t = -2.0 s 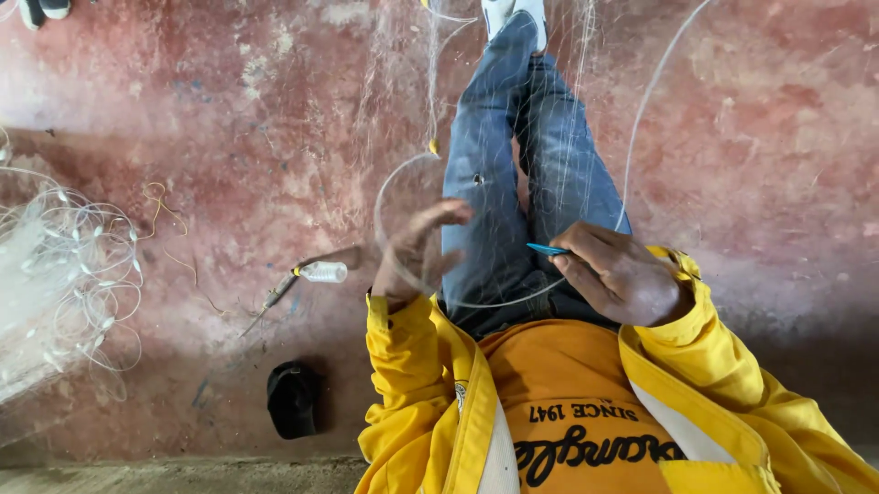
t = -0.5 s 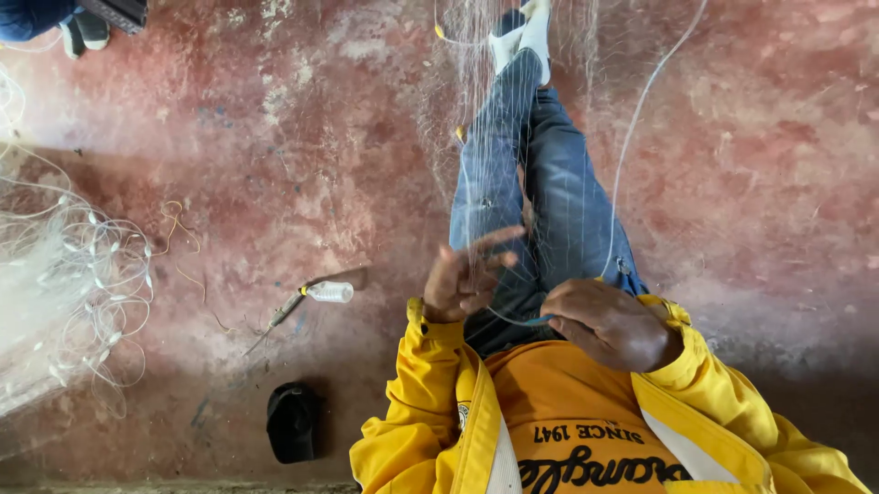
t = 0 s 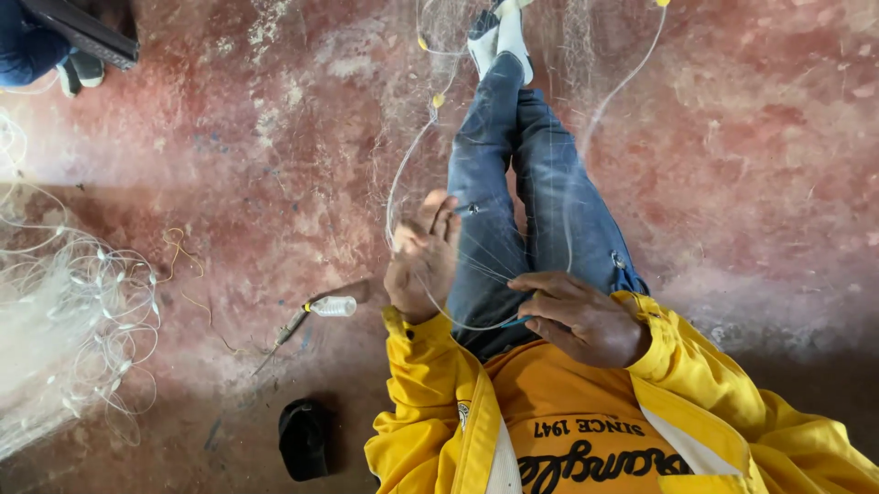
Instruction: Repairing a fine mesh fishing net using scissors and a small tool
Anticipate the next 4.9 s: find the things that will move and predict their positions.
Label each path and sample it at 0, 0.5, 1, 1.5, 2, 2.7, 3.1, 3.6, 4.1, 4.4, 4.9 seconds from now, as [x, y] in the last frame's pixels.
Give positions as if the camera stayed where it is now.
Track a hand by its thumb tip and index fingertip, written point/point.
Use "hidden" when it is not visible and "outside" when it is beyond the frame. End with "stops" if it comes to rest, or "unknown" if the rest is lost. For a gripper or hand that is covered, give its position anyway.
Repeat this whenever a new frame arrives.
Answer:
blue netting needle: [516, 321] [619, 202] [611, 190] [776, 213] [602, 165] [664, 202] [709, 215] [782, 235] [818, 233] [783, 248] [742, 251]
fine mesh fishing net with yellow floats: [494, 151] [458, 148] [501, 145] [523, 147] [492, 158] [466, 165] [527, 172] [559, 169] [568, 165] [569, 153] [540, 155]
left hand: [413, 247]/[423, 246] [411, 267]/[421, 268] [455, 245]/[457, 247] [471, 241]/[556, 237] [455, 297]/[479, 310] [317, 242]/[332, 236] [418, 218]/[430, 214] [493, 218]/[494, 227] [486, 231]/[578, 229] [485, 228]/[508, 222] [403, 232]/[387, 227]
right hand: [530, 321]/[516, 315] [601, 221]/[584, 227] [617, 192]/[613, 198] [781, 222]/[755, 224] [605, 161]/[595, 162] [668, 215]/[653, 225] [712, 227]/[694, 235] [786, 244]/[765, 249] [825, 240]/[798, 250] [787, 264]/[766, 270] [748, 260]/[732, 270]

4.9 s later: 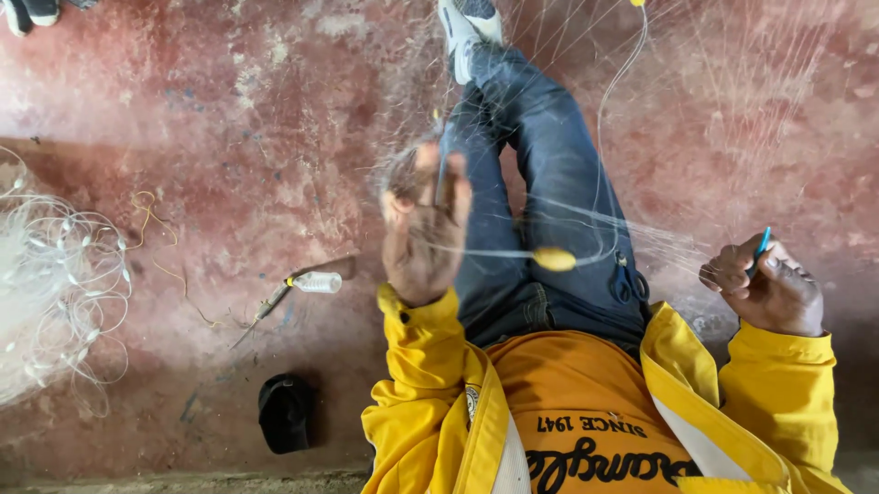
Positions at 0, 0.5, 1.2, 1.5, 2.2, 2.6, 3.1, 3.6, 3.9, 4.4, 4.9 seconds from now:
blue netting needle: [760, 251] [745, 235] [752, 232] [766, 235] [764, 234] [750, 233] [757, 224] [683, 171] [558, 157] [526, 87] [544, 159]
fine mesh fishing net with yellow floats: [563, 137] [558, 142] [581, 151] [592, 144] [572, 134] [567, 133] [550, 132] [517, 110] [507, 100] [484, 97] [480, 102]
left hand: [410, 215]/[394, 210] [479, 203]/[489, 203] [524, 196]/[594, 196] [572, 180]/[628, 176] [445, 180]/[450, 177] [431, 211]/[442, 203] [444, 217]/[461, 230] [460, 218]/[479, 226] [448, 229]/[467, 225] [447, 231]/[461, 229] [427, 230]/[431, 232]
right hand: [765, 260]/[746, 270] [749, 245]/[733, 252] [757, 241]/[740, 253] [769, 248]/[753, 253] [769, 245]/[752, 247] [757, 244]/[744, 244] [764, 227]/[743, 231] [650, 198]/[675, 153] [530, 164]/[511, 149] [490, 94]/[482, 81] [515, 180]/[513, 152]

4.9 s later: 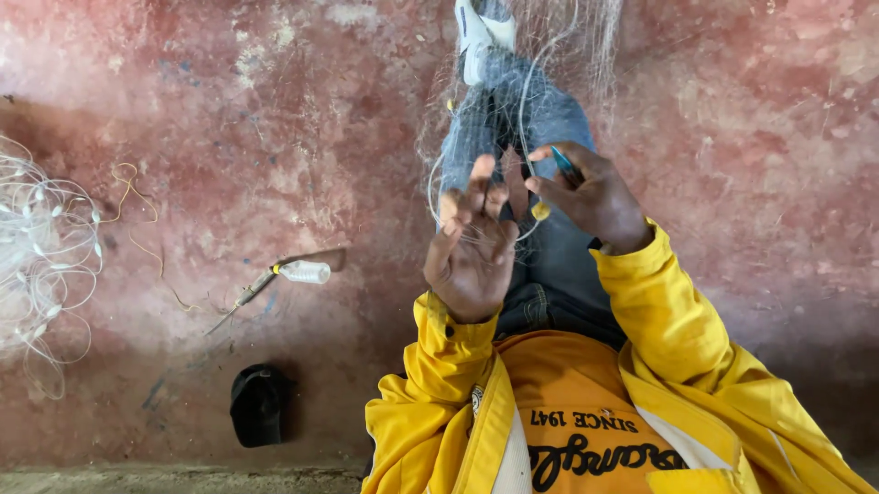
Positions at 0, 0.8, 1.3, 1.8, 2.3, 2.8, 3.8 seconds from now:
blue netting needle: [566, 166] [774, 177] [654, 208] [597, 206] [611, 208] [781, 146] [678, 241]
fine mesh fishing net with yellow floats: [515, 103] [507, 116] [561, 88] [568, 96] [586, 103] [574, 90] [585, 98]
left hand: [456, 223]/[459, 225] [478, 220]/[471, 237] [546, 199]/[553, 207] [542, 210]/[556, 206] [570, 200]/[583, 184] [552, 188]/[562, 206] [553, 177]/[567, 191]
right hand: [536, 184]/[536, 156] [791, 179]/[757, 159] [665, 215]/[628, 194] [618, 206]/[604, 187] [637, 208]/[627, 177] [805, 141]/[797, 126] [603, 229]/[599, 229]

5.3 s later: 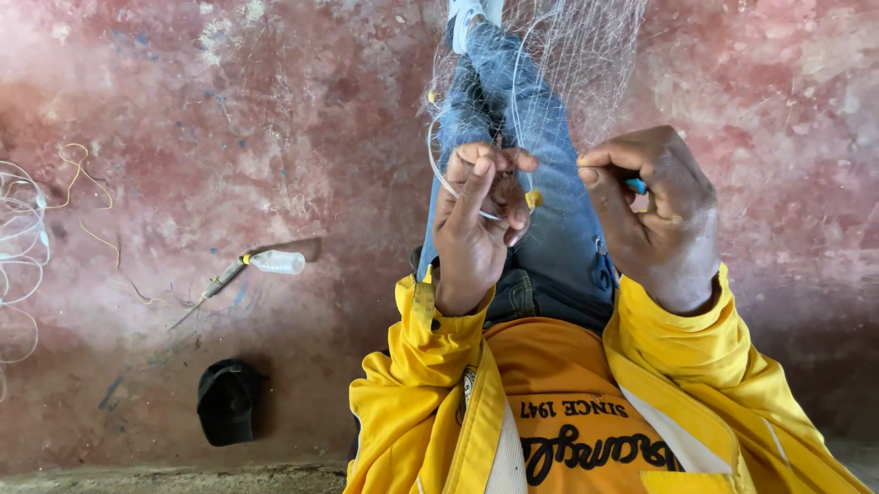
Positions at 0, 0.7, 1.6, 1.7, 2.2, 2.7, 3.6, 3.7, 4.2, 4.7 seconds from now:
blue netting needle: [636, 185] [648, 171] [693, 177] [690, 175] [674, 173] [639, 174] [621, 196] [612, 197] [623, 264] [621, 277]
fine mesh fishing net with yellow floats: [529, 89] [524, 91] [546, 94] [548, 93] [541, 84] [542, 86] [539, 87] [536, 88] [520, 88] [521, 90]
left hand: [483, 165]/[494, 166] [513, 180]/[490, 183] [546, 178]/[526, 180] [547, 185]/[533, 181] [549, 193]/[513, 209] [558, 199]/[509, 216] [565, 195]/[512, 226] [560, 189]/[508, 226] [544, 176]/[494, 220] [528, 176]/[492, 209]
right hand: [588, 160]/[588, 155] [602, 180]/[599, 171] [647, 182]/[652, 175] [645, 178]/[650, 172] [626, 182]/[626, 176] [600, 185]/[596, 180] [576, 185]/[581, 178] [572, 189]/[579, 168] [569, 256]/[558, 243] [577, 275]/[554, 256]

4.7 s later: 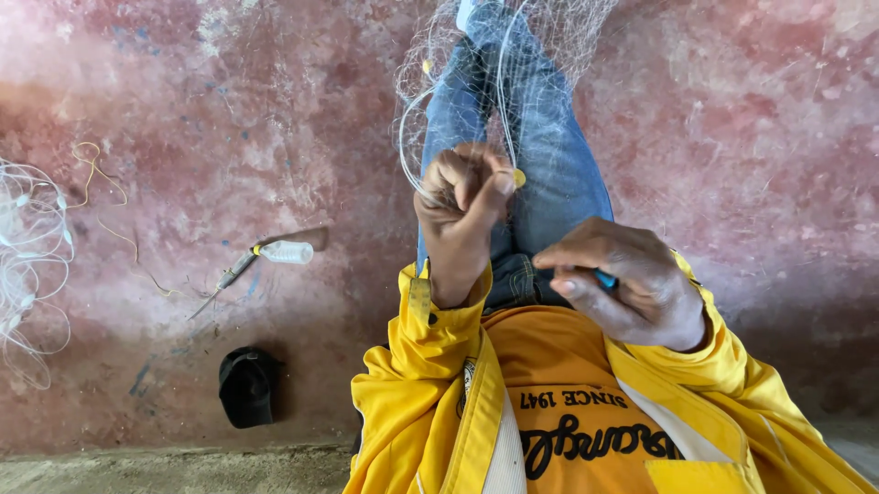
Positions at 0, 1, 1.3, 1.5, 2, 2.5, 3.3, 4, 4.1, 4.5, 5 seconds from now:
blue netting needle: [604, 279] [576, 192] [566, 203] [557, 203] [570, 210] [652, 266] [763, 380] [768, 272] [759, 255] [691, 139] [672, 84]
fine mesh fishing net with yellow floats: [494, 82] [513, 80] [521, 83] [527, 84] [529, 85] [518, 86] [497, 83] [554, 89] [560, 89] [567, 90] [546, 92]
left hand: [506, 174]/[472, 208] [532, 206]/[483, 211] [526, 190]/[500, 212] [535, 192]/[514, 217] [552, 210]/[522, 225] [516, 182]/[500, 204] [491, 164]/[466, 183] [556, 142]/[631, 131] [557, 147]/[628, 132] [546, 167]/[580, 150] [535, 164]/[579, 143]
right hand: [559, 277]/[536, 258] [574, 201]/[570, 181] [559, 206]/[563, 185] [562, 216]/[571, 187] [564, 207]/[561, 186] [679, 304]/[700, 286] [766, 390]/[758, 401] [779, 278]/[742, 260] [769, 264]/[741, 240] [676, 142]/[647, 109] [617, 89]/[615, 106]

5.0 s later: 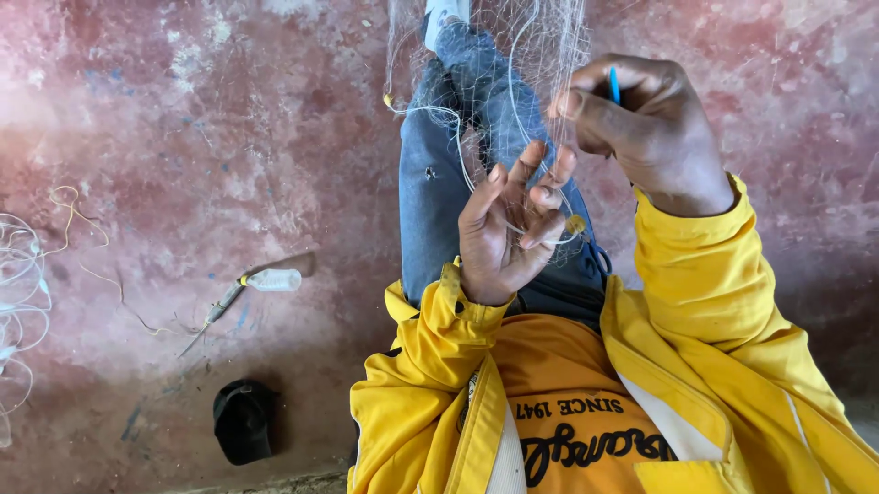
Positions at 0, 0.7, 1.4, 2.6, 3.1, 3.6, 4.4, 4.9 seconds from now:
blue netting needle: [614, 88] [594, 101] [775, 197] hidden [694, 423] [547, 188] [651, 231] [750, 312]
fine mesh fishing net with yellow floats: [501, 103] [487, 95] [455, 91] [467, 99] [463, 98] [458, 98] [452, 99] [441, 95]
left hand: [501, 171]/[540, 149] [478, 163]/[523, 147] [440, 157]/[456, 182] [512, 199]/[479, 202] [534, 203]/[485, 202] [491, 183]/[476, 207] [493, 184]/[483, 191] [482, 172]/[489, 166]
right hand: [565, 96]/[565, 112] [552, 115]/[545, 89] [760, 219]/[705, 158] [836, 429]/[831, 396] [708, 415]/[624, 422] [551, 187]/[543, 181] [659, 254]/[669, 232] [773, 341]/[705, 308]

